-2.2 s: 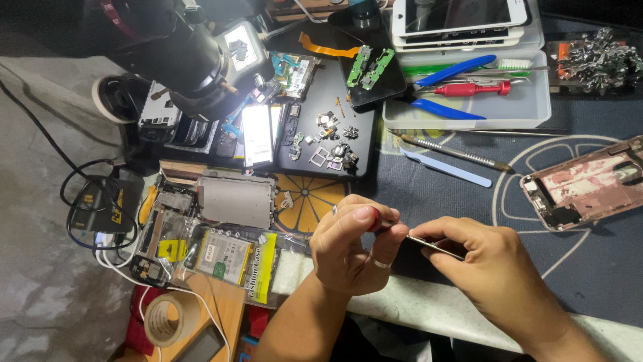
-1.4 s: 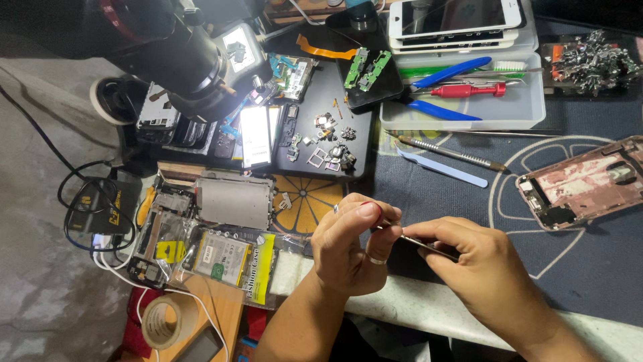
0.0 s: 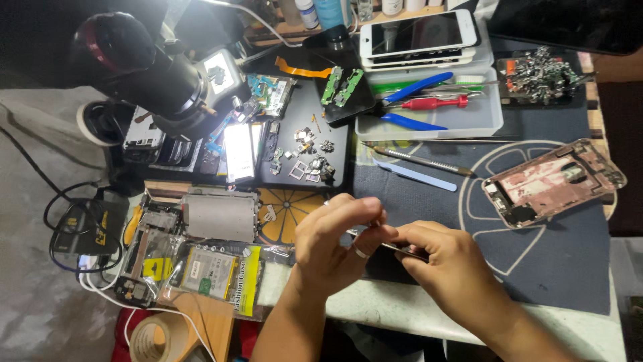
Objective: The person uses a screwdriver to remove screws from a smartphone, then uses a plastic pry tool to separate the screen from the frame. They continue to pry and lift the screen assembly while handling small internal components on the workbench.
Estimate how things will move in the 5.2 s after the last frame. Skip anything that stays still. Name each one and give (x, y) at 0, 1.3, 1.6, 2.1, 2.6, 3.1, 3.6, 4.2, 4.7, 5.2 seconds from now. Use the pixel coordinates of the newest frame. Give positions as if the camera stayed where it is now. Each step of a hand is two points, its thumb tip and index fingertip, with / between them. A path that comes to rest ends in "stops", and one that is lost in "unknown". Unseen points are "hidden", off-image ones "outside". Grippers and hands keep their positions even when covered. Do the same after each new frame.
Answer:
silver precision screwdriver with red cap: (381, 221) (380, 215) (380, 214) (369, 213) (365, 214) (364, 213) (345, 199) (342, 190) (344, 193) (354, 196)
white phone screen assembly with metal backplate: (392, 247) (390, 244) (396, 245) (390, 241) (389, 240) (388, 239) (389, 237) (384, 233) (382, 237) (389, 237)
left hand: (391, 225)/(372, 200) (390, 222)/(378, 202) (390, 224)/(382, 204) (375, 221)/(363, 204) (363, 220)/(353, 200) (367, 220)/(351, 195) (362, 201)/(316, 172) (352, 183)/(313, 152) (355, 183)/(318, 156) (372, 192)/(333, 159)
right hand: (401, 260)/(388, 233) (405, 257)/(387, 235) (405, 255)/(389, 231) (403, 254)/(387, 232) (399, 253)/(389, 233) (399, 254)/(387, 229) (400, 249)/(388, 232) (394, 241)/(392, 226) (395, 238)/(394, 229) (391, 241)/(393, 231)

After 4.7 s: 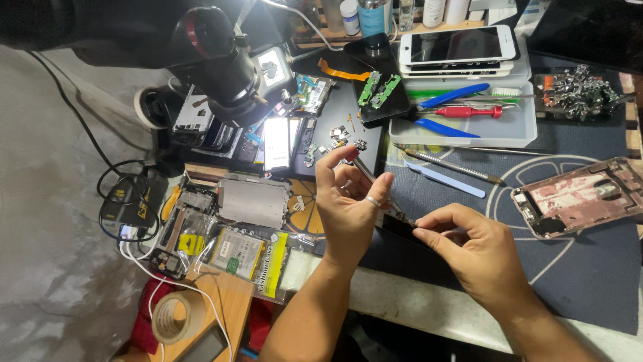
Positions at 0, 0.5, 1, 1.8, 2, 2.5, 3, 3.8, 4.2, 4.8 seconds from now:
silver precision screwdriver with red cap: (378, 185) (387, 189) (389, 193) (406, 215) (406, 215) (413, 216) (422, 217) (432, 210) (443, 214) (432, 215)
white phone screen assembly with metal backplate: (410, 231) (417, 231) (424, 233) (429, 247) (429, 248) (429, 251) (433, 254) (432, 246) stops
left hand: (389, 176)/(356, 148) (405, 187)/(371, 152) (403, 189)/(366, 154) (424, 229)/(399, 206) (425, 227)/(400, 204) (428, 228)/(407, 206) (438, 237)/(424, 212) (449, 225)/(434, 196) (453, 226)/(449, 198) (453, 228)/(444, 195)
right hand: (421, 234)/(421, 226) (417, 237)/(419, 228) (416, 245)/(421, 224) (431, 259)/(424, 240) (429, 261)/(422, 240) (428, 262)/(423, 242) (428, 260)/(421, 242) (432, 257)/(425, 241) stops

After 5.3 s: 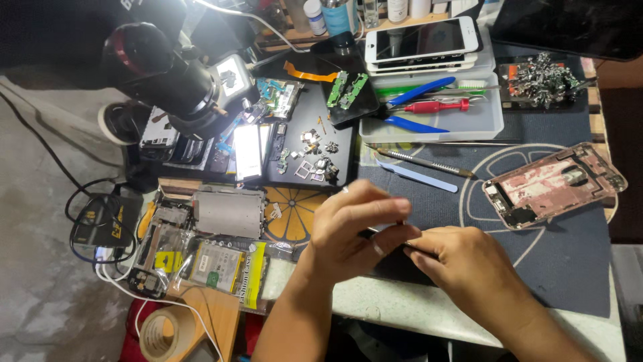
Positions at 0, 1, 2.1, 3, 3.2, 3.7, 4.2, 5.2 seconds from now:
silver precision screwdriver with red cap: (401, 217) (393, 210) (364, 182) (374, 182) (377, 183) (373, 188) (371, 188) (324, 170)
white phone screen assembly with metal backplate: (406, 246) (401, 242) (397, 234) (398, 232) (399, 231) (410, 248) (413, 247) (392, 256)
left hand: (416, 231)/(405, 198) (409, 220)/(391, 188) (368, 171)/(338, 138) (381, 178)/(358, 141) (387, 182)/(363, 143) (380, 182)/(356, 144) (375, 181)/(352, 143) (319, 161)/(292, 135)
right hand: (410, 257)/(401, 238) (411, 257)/(402, 233) (401, 244)/(400, 215) (410, 231)/(412, 218) (411, 232)/(413, 222) (446, 229)/(439, 217) (431, 266)/(437, 254) (394, 280)/(402, 228)

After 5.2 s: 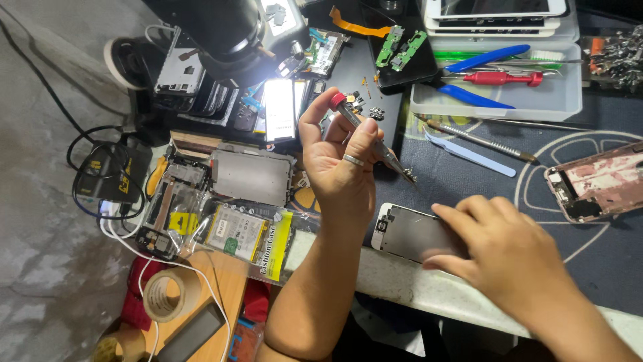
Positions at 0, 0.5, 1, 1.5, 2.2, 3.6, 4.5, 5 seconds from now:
silver precision screwdriver with red cap: (371, 136) (374, 141) (449, 187) (450, 186) (455, 185) (476, 189) (473, 181) (468, 179)
white phone screen assembly with metal backplate: (427, 237) (448, 233) (466, 218) (464, 219) (464, 219) (468, 219) (469, 219) (463, 218)
left hand: (368, 124)/(334, 91) (370, 128)/(331, 97) (459, 195)/(448, 174) (459, 195)/(452, 169) (464, 194)/(456, 174) (474, 198)/(478, 173) (482, 201)/(481, 167) (490, 191)/(478, 153)
right hand: (429, 263)/(440, 209) (445, 243)/(462, 231) (485, 236)/(472, 218) (480, 236)/(468, 217) (479, 234)/(466, 217) (477, 233)/(467, 212) (477, 234)/(466, 198) (475, 233)/(459, 199)

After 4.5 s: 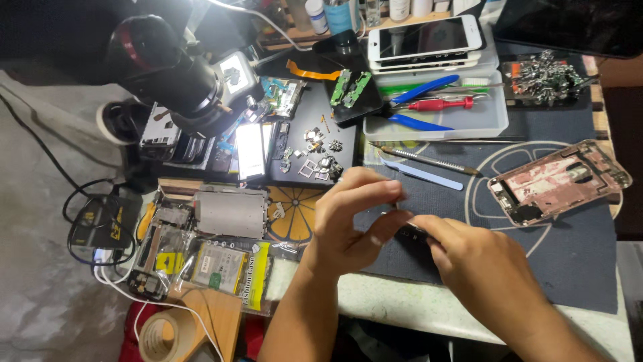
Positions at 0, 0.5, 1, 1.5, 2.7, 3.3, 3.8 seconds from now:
silver precision screwdriver with red cap: (393, 200) (387, 199) (391, 198) (392, 195) (365, 182) (372, 180) (377, 183)
left hand: (408, 216)/(392, 189) (411, 208)/(387, 178) (402, 201)/(386, 177) (394, 198)/(387, 172) (379, 185)/(340, 152) (390, 179)/(350, 139) (401, 185)/(364, 147)
right hand: (426, 247)/(414, 215) (425, 245)/(409, 216) (428, 241)/(413, 212) (424, 240)/(414, 213) (421, 238)/(410, 210) (408, 234)/(423, 219) (409, 231)/(425, 220)

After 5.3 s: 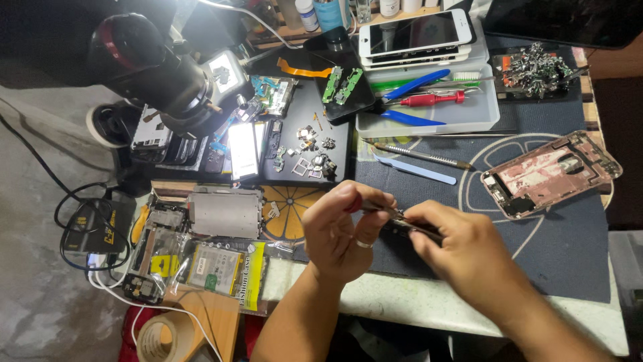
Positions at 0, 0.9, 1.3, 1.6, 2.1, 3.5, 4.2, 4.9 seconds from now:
silver precision screwdriver with red cap: (374, 207) (398, 213) (403, 215) (411, 215) (401, 213) (411, 200) (406, 200) (407, 204)
left hand: (381, 215)/(348, 191) (408, 222)/(388, 202) (416, 222)/(396, 199) (412, 227)/(401, 204) (424, 219)/(397, 189) (408, 209)/(408, 189) (424, 223)/(405, 184) (428, 210)/(408, 179)
right hand: (410, 237)/(405, 214) (408, 242)/(406, 226) (411, 242)/(408, 229) (408, 240)/(411, 229) stops

